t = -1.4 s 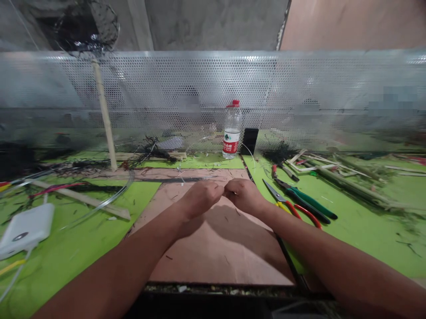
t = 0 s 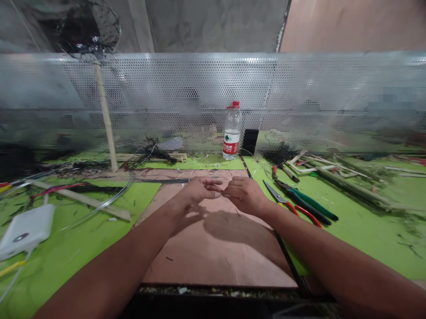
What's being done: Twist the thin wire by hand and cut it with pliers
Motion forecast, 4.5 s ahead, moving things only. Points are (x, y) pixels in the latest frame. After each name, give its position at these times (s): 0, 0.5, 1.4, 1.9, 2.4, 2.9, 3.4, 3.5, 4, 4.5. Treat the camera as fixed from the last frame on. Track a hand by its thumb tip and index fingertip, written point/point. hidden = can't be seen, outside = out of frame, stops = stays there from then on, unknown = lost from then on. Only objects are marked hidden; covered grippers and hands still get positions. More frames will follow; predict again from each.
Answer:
thin silver wire loop: (214, 170) (215, 155) (216, 168) (216, 167) (212, 130) (215, 138) (216, 163) (215, 154) (216, 143) (214, 173)
left hand: (222, 197)/(224, 183) (224, 190)/(226, 179) (222, 197)/(214, 203) (220, 205)/(213, 207) (218, 201)/(211, 205) (220, 198)/(213, 201) (219, 199)/(216, 200) (217, 197)/(212, 200) (218, 194)/(214, 198) (219, 196)/(224, 195)

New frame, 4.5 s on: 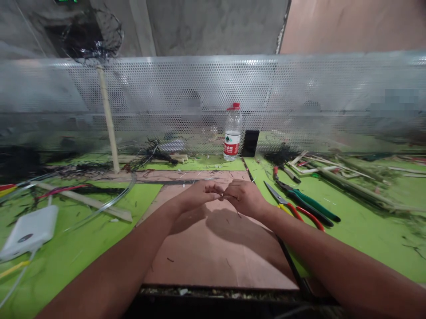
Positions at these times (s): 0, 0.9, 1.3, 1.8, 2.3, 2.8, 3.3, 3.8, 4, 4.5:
thin silver wire loop: (214, 174) (214, 174) (214, 175) (217, 171) (221, 159) (221, 137) (215, 138) (217, 167) (219, 182) (219, 180)
left hand: (219, 197)/(225, 196) (221, 200)/(218, 206) (220, 198)/(219, 200) (223, 188)/(225, 191) (216, 191)/(217, 190) (215, 190)/(215, 186) (213, 188)/(217, 188) (215, 192)/(219, 193) (216, 188)/(216, 184) (221, 184)/(222, 180)
right hand: (226, 196)/(224, 200) (224, 200)/(223, 205) (224, 198)/(226, 202) (228, 191)/(227, 194) (232, 184)/(231, 189) (234, 190)/(230, 190) (226, 195)/(228, 192) (224, 198)/(223, 203) (225, 193)/(227, 200) (228, 186)/(225, 191)

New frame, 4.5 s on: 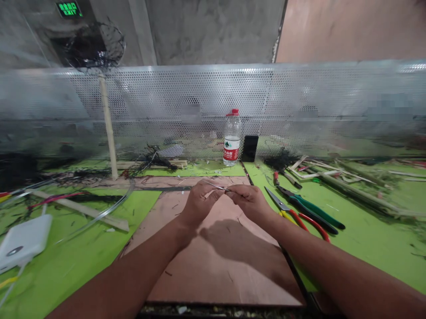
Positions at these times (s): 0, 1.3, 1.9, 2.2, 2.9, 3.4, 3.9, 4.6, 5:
thin silver wire loop: (220, 187) (222, 195) (221, 193) (221, 194) (223, 192) (224, 192) (223, 197) stops
left hand: (222, 191)/(223, 187) (219, 199)/(219, 194) (220, 196)/(219, 200) (221, 194)/(219, 200) (218, 197)/(222, 192) (221, 195)/(223, 193) (220, 200)/(223, 201) (222, 196)/(222, 199) (221, 197)/(218, 204)

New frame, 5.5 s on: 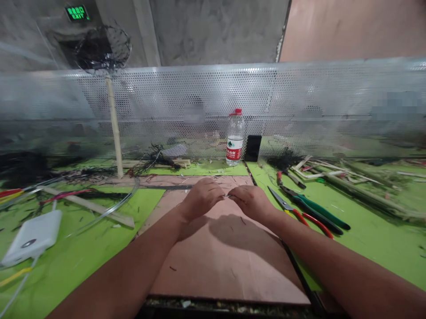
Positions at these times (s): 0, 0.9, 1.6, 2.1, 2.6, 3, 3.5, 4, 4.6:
thin silver wire loop: (226, 195) (226, 193) (226, 194) (232, 208) (238, 213) (233, 207) (230, 202) (232, 200) (224, 154)
left hand: (224, 199)/(223, 197) (226, 193)/(221, 201) (224, 196)/(220, 202) (225, 209)/(223, 213) (226, 217)/(221, 220) (227, 209)/(226, 214) (228, 204)/(225, 210) (231, 207)/(231, 209) (228, 203)/(224, 206)
right hand: (233, 197)/(230, 198) (232, 196)/(230, 198) (233, 197)/(230, 198) (234, 183)/(235, 172) unknown

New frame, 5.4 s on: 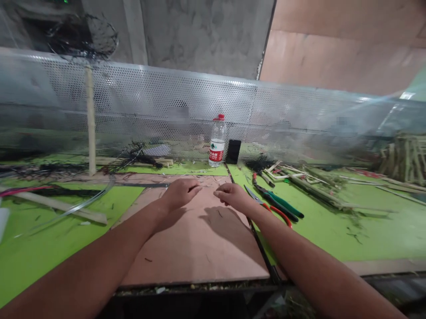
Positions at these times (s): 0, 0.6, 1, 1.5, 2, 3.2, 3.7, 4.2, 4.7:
thin silver wire loop: (206, 183) (200, 171) (196, 164) (199, 170) (203, 176) (196, 164) (167, 110) (164, 103) (160, 113)
green-handled pliers: (274, 199) (270, 198) (272, 192) (244, 163) (220, 171) (234, 174) (221, 183) (216, 184) (216, 181)
left hand: (201, 189)/(199, 192) (193, 175)/(193, 178) (186, 171)/(189, 172) (192, 176)/(190, 177) (199, 187)/(197, 186) (189, 172)/(187, 175) (190, 178)/(190, 174) (190, 178)/(193, 174) (191, 177)/(194, 171)
right hand: (216, 192)/(218, 196) (271, 202)/(279, 206) (274, 200)/(284, 205) (229, 171)/(230, 169) (212, 181)/(218, 181) (224, 178)/(222, 180) (214, 192)/(213, 192) (213, 192)/(213, 193) (212, 190)/(215, 196)

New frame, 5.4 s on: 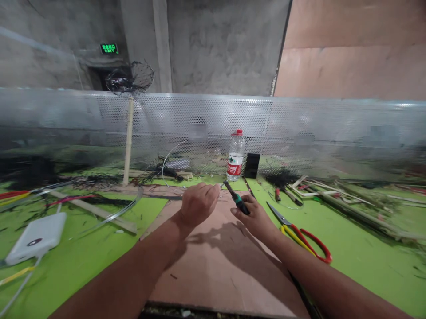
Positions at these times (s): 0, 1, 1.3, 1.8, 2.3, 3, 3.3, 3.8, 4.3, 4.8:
thin silver wire loop: (189, 140) (204, 164) (191, 134) (192, 139) (192, 140) (201, 154) (204, 157) (199, 150) (199, 145) (197, 145)
right hand: (233, 208)/(239, 217) (234, 210)/(239, 216) (234, 210)/(237, 215) (236, 208)/(237, 212) (236, 207)/(236, 209) (234, 209)/(240, 215) (235, 208)/(240, 214) (236, 208)/(236, 210) stops

